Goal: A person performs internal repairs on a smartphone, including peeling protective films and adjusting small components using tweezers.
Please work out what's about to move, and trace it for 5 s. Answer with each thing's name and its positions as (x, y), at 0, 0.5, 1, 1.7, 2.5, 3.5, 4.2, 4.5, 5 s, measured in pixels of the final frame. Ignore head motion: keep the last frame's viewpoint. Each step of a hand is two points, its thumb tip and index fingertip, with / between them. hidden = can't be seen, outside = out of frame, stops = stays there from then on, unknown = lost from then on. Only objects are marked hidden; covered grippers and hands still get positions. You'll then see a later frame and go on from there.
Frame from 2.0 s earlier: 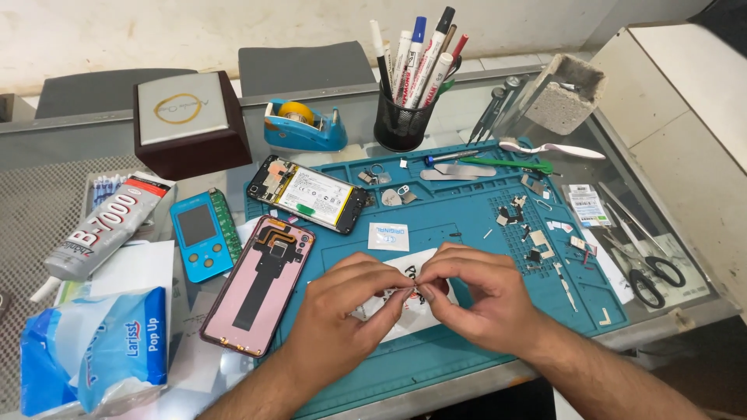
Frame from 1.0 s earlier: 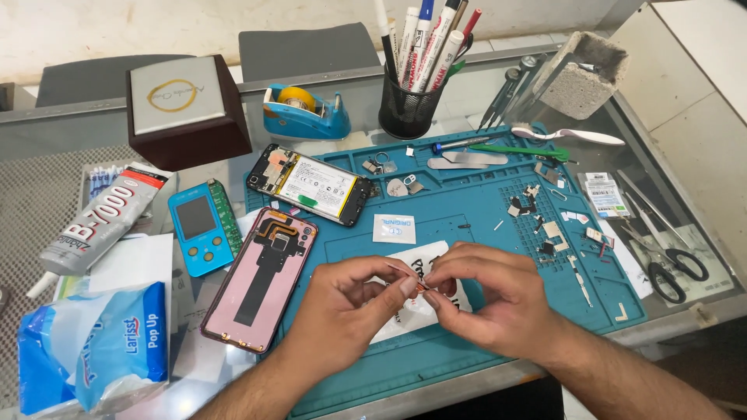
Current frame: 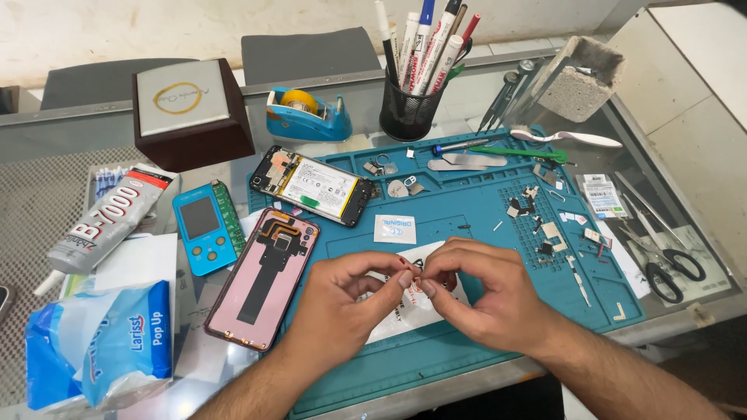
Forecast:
left hand: (410, 278)/(415, 273) (418, 289)/(421, 282) (420, 292)/(421, 282) (417, 289)/(418, 279) (416, 282)/(423, 276) (415, 284)/(421, 285) (412, 285)/(423, 290) (413, 286)/(422, 291) (411, 284)/(416, 295)
right hand: (419, 283)/(423, 282) (428, 278)/(416, 262) (431, 276)/(422, 262) (431, 275)/(417, 263) (429, 273)/(420, 260) (422, 280)/(418, 273) (426, 289)/(418, 275) (422, 291)/(417, 280) (418, 293)/(414, 284)

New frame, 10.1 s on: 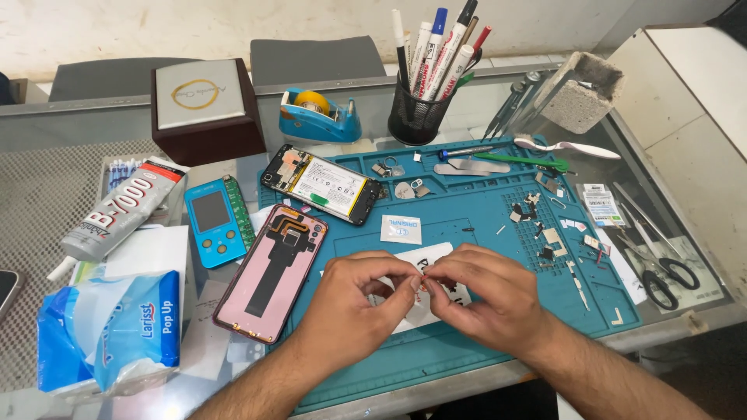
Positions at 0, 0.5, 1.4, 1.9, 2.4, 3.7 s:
left hand: (420, 280)/(429, 285) (418, 281)/(427, 286) (423, 282)/(429, 287) (422, 287)/(420, 266) (421, 287)/(423, 273) (421, 289)/(421, 282)

